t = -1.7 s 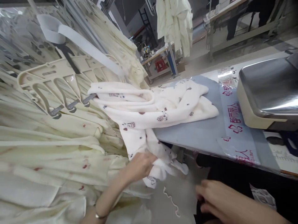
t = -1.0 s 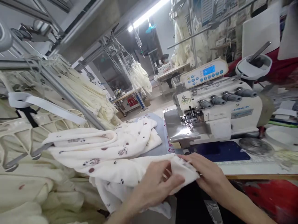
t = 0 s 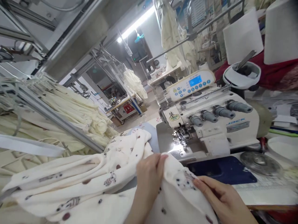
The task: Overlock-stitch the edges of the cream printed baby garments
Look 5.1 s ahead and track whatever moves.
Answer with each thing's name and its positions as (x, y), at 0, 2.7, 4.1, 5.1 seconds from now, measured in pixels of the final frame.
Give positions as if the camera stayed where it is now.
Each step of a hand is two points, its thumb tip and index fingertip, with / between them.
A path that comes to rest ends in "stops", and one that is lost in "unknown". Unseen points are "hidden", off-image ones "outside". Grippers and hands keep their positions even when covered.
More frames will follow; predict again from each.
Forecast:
white baby garment with dark printed spots: (116, 184) (124, 165) (113, 167) (117, 165)
left hand: (162, 157)/(163, 167) (171, 140)/(167, 142) (177, 156)/(177, 157) (172, 156)/(180, 153)
right hand: (192, 181)/(192, 191) (201, 164)/(192, 152) (193, 165)/(188, 158) unknown

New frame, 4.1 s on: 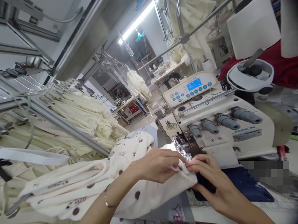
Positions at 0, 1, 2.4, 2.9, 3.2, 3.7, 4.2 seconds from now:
white baby garment with dark printed spots: (109, 180) (118, 176) (115, 178) (118, 180) (114, 178) (118, 183) (117, 178)
white elastic loop: (183, 166) (188, 167) (190, 169) (188, 163) (187, 169) (187, 165) (177, 157)
left hand: (176, 169)/(176, 170) (172, 166)/(180, 164) (170, 175)/(180, 167) (187, 201)/(194, 201) (174, 189)/(183, 175) (196, 206)/(194, 210) (175, 178)/(177, 175)

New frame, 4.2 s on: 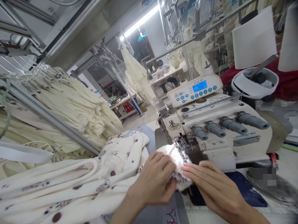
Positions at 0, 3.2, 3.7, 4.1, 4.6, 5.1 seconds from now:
white baby garment with dark printed spots: (107, 180) (51, 97) stops
cream baby garment with red prints: hidden hidden (122, 161) (115, 171) (101, 190) (88, 207)

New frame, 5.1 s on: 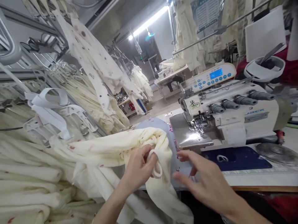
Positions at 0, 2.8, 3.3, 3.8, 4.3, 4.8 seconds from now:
cream baby garment with red prints: (133, 156) hidden (149, 144) (145, 145) (145, 141) (150, 136)
white elastic loop: hidden hidden (197, 150) (198, 146) (191, 145) (200, 139)

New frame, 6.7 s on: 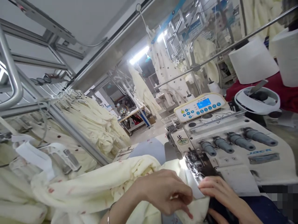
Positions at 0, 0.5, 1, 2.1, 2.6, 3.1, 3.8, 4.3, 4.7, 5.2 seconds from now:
cream baby garment with red prints: (126, 184) (132, 181) (130, 184) (132, 180) (135, 183) (136, 184) (134, 187) (134, 181) stops
white elastic loop: (195, 184) (196, 189) (195, 180) (193, 175) (204, 191) (202, 187) (204, 190) (203, 189) (192, 173) (200, 183)
left hand: (189, 215)/(186, 212) (191, 216)/(188, 218) (191, 191)/(191, 188) (182, 179)/(187, 183) (183, 189)/(194, 191) (198, 222)/outside (203, 220)/outside (181, 204)/(195, 187) (180, 185)/(187, 185) (181, 195)/(192, 183)
right hand: (210, 205)/(202, 190) (211, 205)/(201, 199) (214, 204)/(200, 194) (219, 201)/(198, 192) outside/(207, 213) (225, 216)/(204, 206) (226, 220)/(205, 208) outside/(205, 210) (214, 198)/(199, 189) (218, 210)/(200, 198)

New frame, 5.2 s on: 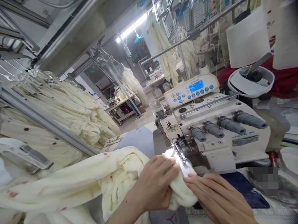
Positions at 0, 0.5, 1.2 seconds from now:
cream baby garment with red prints: (116, 174) (119, 183) (119, 177)
left hand: (168, 182)/(179, 169) (190, 218)/(197, 215) (176, 183)/(189, 183)
right hand: (202, 192)/(186, 183) (214, 215)/(194, 201) (200, 191)/(190, 185)

